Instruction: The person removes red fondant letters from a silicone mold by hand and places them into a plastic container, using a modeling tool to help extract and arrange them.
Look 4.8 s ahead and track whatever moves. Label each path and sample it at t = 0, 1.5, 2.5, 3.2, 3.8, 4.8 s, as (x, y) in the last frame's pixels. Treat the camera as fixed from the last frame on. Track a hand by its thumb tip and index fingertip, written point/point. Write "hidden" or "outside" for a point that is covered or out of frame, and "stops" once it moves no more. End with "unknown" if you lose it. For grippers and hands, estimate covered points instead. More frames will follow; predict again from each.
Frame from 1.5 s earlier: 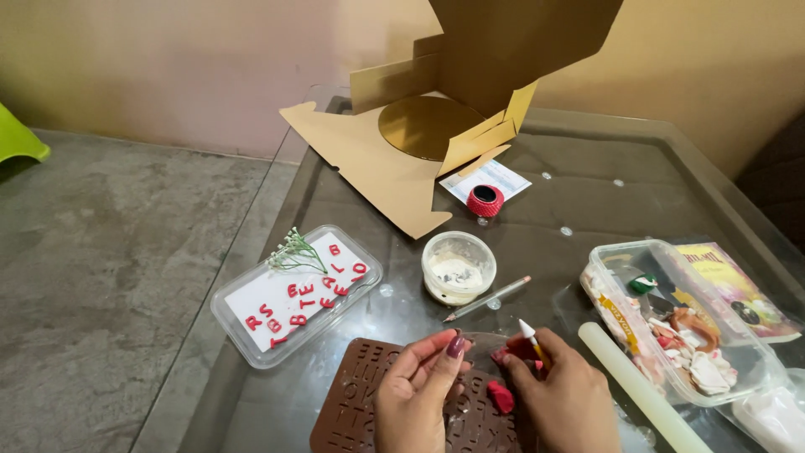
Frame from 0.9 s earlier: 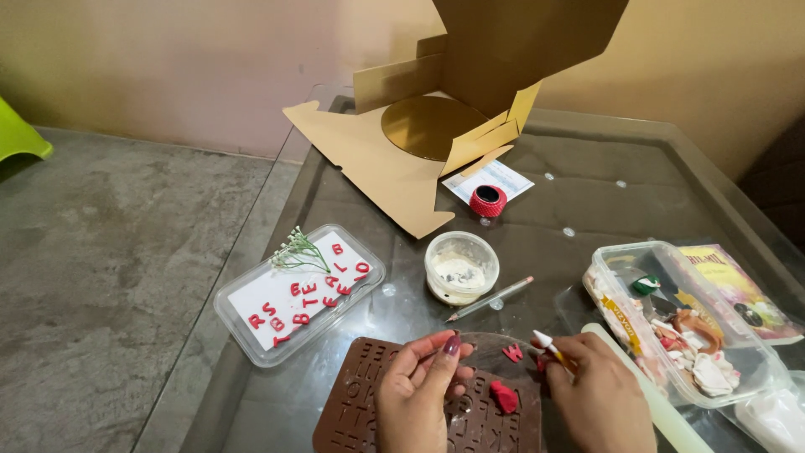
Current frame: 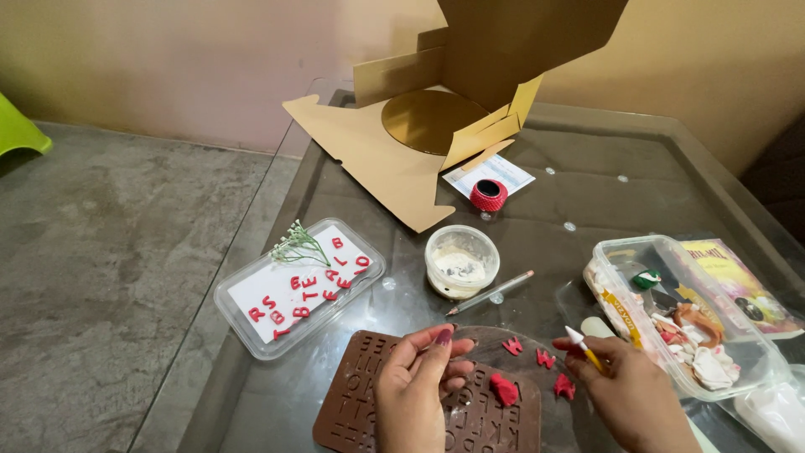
yellow modeling tool with white tip: (589, 354) (539, 377) (531, 363) (542, 304) (497, 359) (564, 357)
brown silicone alphabet mold: (428, 398) (428, 398) (428, 398) (428, 398) (440, 407) (491, 428)
red fondant lump: (504, 389) hidden (508, 365) (547, 308) (541, 323) (541, 323)
soft red fondant wad: hidden hidden (409, 341) (431, 333) (405, 333) (465, 376)
left hand: (441, 341)/(449, 331) (481, 368)/(494, 352) (435, 339)/(426, 333) (450, 328)/(445, 329) (414, 334)/(415, 322) (466, 348)/(460, 387)
right hand: (568, 361)/(568, 348) (519, 389)/(495, 357) (518, 389)/(528, 353) (529, 322)/(540, 305) (526, 387)/(504, 336) (582, 365)/(587, 335)

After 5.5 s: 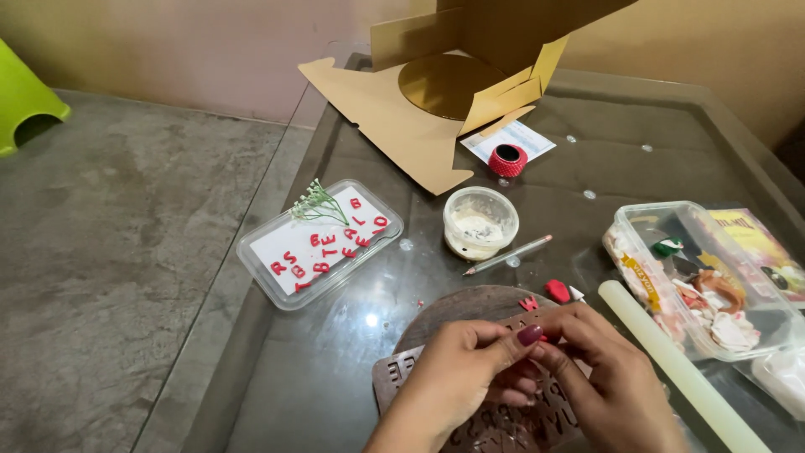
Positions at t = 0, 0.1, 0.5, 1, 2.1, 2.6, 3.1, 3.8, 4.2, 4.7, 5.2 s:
brown silicone alphabet mold: (491, 396) (491, 396) (491, 396) (472, 395) (468, 368) (462, 371) (449, 368) (453, 362) stops
shallow clear plastic container lined with white paper: (320, 243) (320, 243) (320, 243) (320, 243) (320, 243) (320, 243) (320, 243) (320, 243) (320, 243) (320, 242) (336, 240)
soft red fondant wad: (541, 337) (538, 338) (589, 304) (523, 336) (426, 347) (447, 342) (456, 327) (441, 335) (475, 327) (487, 339) (487, 339)
left hand: (526, 334)/(535, 356) (529, 329)/(532, 347) (482, 316)/(488, 309) (420, 303)/(394, 329) (402, 333)/(374, 338) (415, 337)/(380, 341) (407, 320)/(363, 323) (435, 316)/(427, 312) (379, 317)/(353, 312) (298, 281)/(249, 283) (293, 298)/(279, 299)
right hand: (539, 351)/(534, 336) (546, 351)/(538, 335) (606, 310)/(579, 314) (530, 341)/(504, 319) (428, 346)/(425, 331) (425, 349)/(452, 332) (465, 323)/(465, 322) (439, 346)/(444, 316) (491, 334)/(475, 319) (502, 320)/(503, 301) (508, 315)/(509, 293)

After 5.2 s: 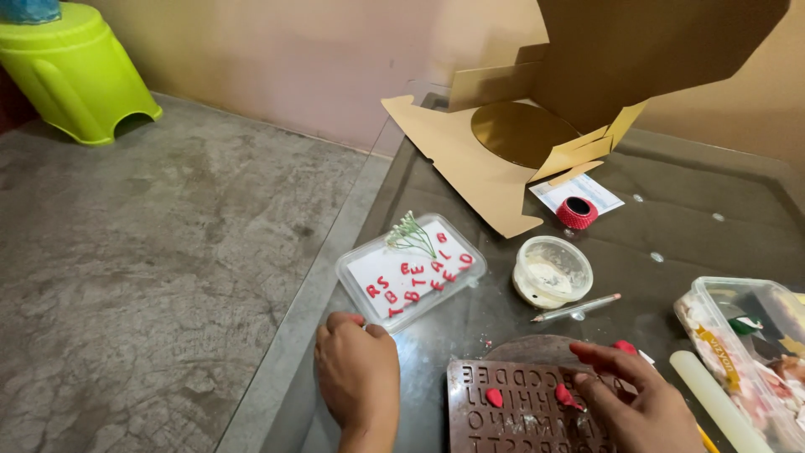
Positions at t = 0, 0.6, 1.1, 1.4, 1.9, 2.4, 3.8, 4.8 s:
shallow clear plastic container lined with white paper: (410, 273) (407, 304) (417, 308) (407, 296) (526, 347) (609, 380) (584, 362) (597, 357)
sprig of small white flowers: (410, 235) (416, 267) (433, 271) (433, 265) (572, 293) (679, 338) (636, 311) (652, 307)
red fondant letter B: (413, 296) (397, 335) (410, 337) (400, 323) (542, 395) (626, 436) hidden (588, 399)
red fondant letter B: (391, 297) (373, 328) (388, 331) (377, 312) (508, 380) (597, 415) (570, 387) (582, 383)
left hand: (368, 326)/(354, 324) (347, 342)/(314, 339) (357, 331)/(358, 356) (332, 289)/(355, 301) (431, 347)/(435, 351) (508, 362)/(515, 347) (501, 363)/(503, 343) (512, 358)/(511, 336)
right hand: (579, 376)/(579, 352) (580, 376)/(575, 358) (578, 382)/(570, 359) (581, 377)/(570, 357) (629, 379)/(626, 357) (600, 392)/(595, 360) (557, 402)/(575, 379) (577, 410)/(584, 394)

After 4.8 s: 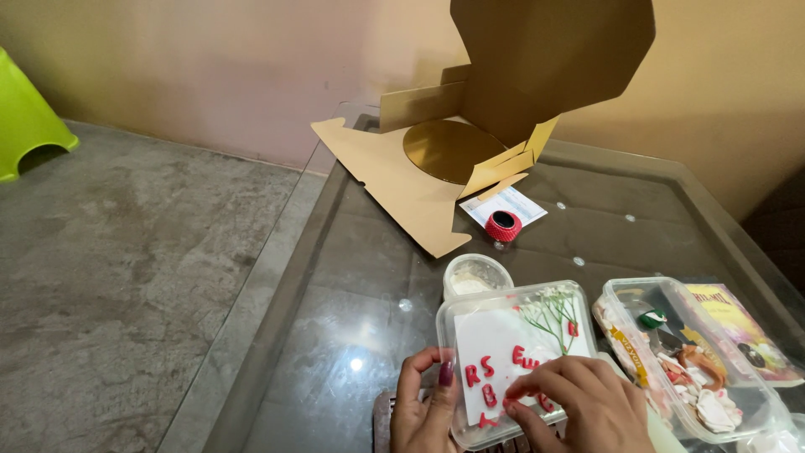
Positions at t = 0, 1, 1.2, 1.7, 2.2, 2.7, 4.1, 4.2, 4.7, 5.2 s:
shallow clear plastic container lined with white paper: (518, 362) (514, 365) (528, 376) (567, 399) (565, 397) (558, 394) (517, 369) (511, 365) (503, 366) (506, 374)
sprig of small white flowers: (551, 315) (544, 336) (564, 347) (571, 374) (578, 403) hidden (548, 353) (549, 355) (537, 363) (540, 369)
red fondant letter B: (511, 404) (520, 397) (517, 386) (515, 369) (526, 370) (523, 369) hidden hidden hidden hidden
red fondant letter B: (489, 395) (485, 398) (497, 410) (525, 436) (523, 434) (517, 432) (499, 396) (523, 375) (585, 361) (593, 367)
left hand: (447, 370)/(448, 348) (441, 375)/(443, 355) (453, 384)/(454, 367) (486, 401)/(488, 391) (484, 404)/(486, 390) (475, 395)/(478, 383) (435, 377)/(438, 362) (432, 375)/(435, 359) (420, 374)/(424, 361) (419, 371)/(427, 363)
right hand: (513, 412)/(519, 395) (523, 414)/(528, 390) (527, 393)/(529, 366) (516, 382)/(526, 362) (539, 380)/(544, 357) (531, 388)/(532, 371) (499, 402)/(506, 385) (534, 384)/(531, 368) (618, 362)/(596, 353) (624, 366)/(604, 367)

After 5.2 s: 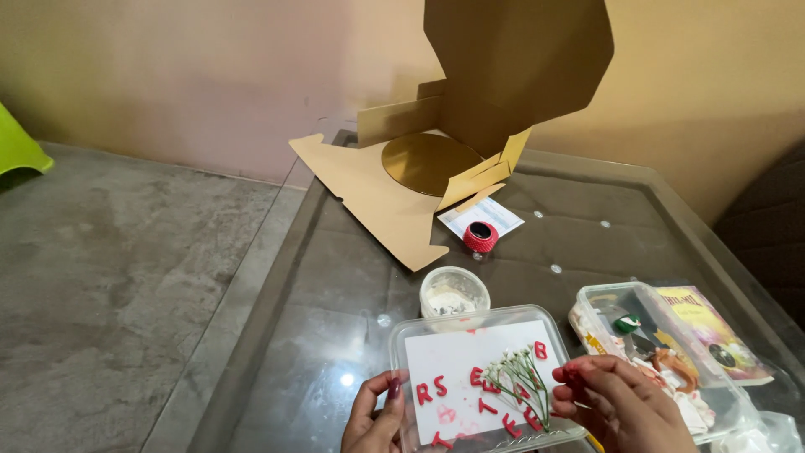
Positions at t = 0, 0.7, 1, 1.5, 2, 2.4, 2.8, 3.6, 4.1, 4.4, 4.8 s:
brown silicone alphabet mold: (351, 429) (351, 429) (351, 429) (351, 429) (351, 429) (351, 429) (351, 429) (447, 433) stops
shallow clear plastic container lined with white paper: (482, 383) (491, 386) (489, 384) (472, 373) (347, 352) (311, 359) stops
sprig of small white flowers: (517, 376) (522, 388) (523, 389) (588, 348) (572, 404) stops
soft red fondant wad: hidden hidden hidden hidden (462, 427) (462, 427) (466, 421) (507, 382) (418, 404) (452, 397) (414, 401)
left hand: (396, 383)/(405, 375) (403, 385)/(411, 374) (399, 384)/(409, 377) (378, 381)/(386, 372) (263, 374)/(268, 363) (245, 373)/(225, 368) (395, 414)/(392, 391) (385, 422)/(383, 407) (411, 402)/(418, 392) (420, 390)/(436, 398) (404, 388)/(417, 396)
right hand: (595, 370)/(577, 371) (546, 385)/(552, 384) (542, 403)/(547, 391) (624, 368)/(617, 369) (619, 385)/(617, 381) (561, 395)/(545, 376) (460, 428)/(465, 401) (508, 391)/(503, 367) (437, 424)/(425, 384) (463, 414)/(453, 381) (489, 410)/(472, 364)

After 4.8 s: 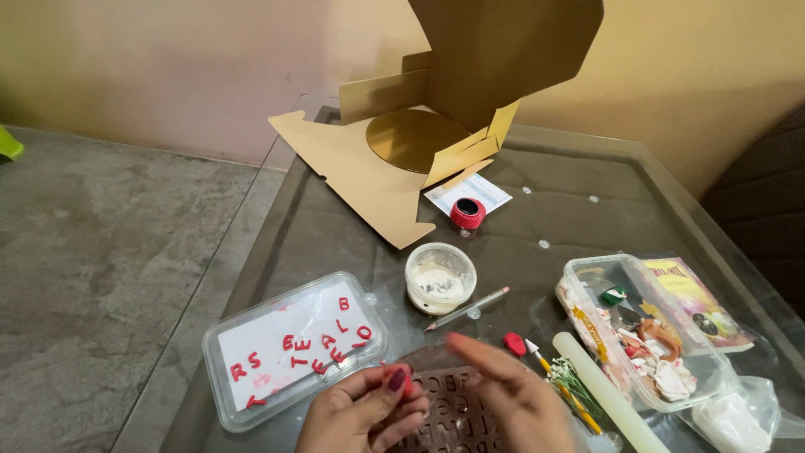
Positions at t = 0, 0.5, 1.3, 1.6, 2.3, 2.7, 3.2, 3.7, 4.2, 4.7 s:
brown silicone alphabet mold: (447, 415) (435, 413) (431, 401) stops
soft red fondant wad: (402, 383) (403, 416) (389, 413) (387, 413) (326, 378) (384, 374) (376, 358) (374, 352) (399, 388) (395, 364)
red fondant letter W: (519, 376) (519, 376) (522, 376) (518, 377) (411, 336) (246, 335) stops
red fondant letter H: (482, 363) (482, 363) (482, 363) (482, 363) (482, 363) (482, 363) (482, 363) (482, 363) (485, 360) (434, 339)
left hand: (391, 370)/(405, 378) (411, 419)/(423, 404) (393, 370)/(400, 385) (392, 370)/(399, 385) (311, 334)/(323, 349) (386, 325)/(375, 337) (376, 316)/(364, 325) (379, 338)/(378, 331) (399, 345)/(401, 361) (384, 331)/(387, 353)
right hand: (478, 389)/(460, 344) (512, 430)/(524, 409) (531, 383)/(531, 358) (521, 386)/(528, 365) (412, 343)/(421, 332) (258, 339)/(267, 324) (278, 312)/(274, 307) (469, 316)/(470, 305) (493, 365)/(504, 355) (453, 338)/(457, 327)

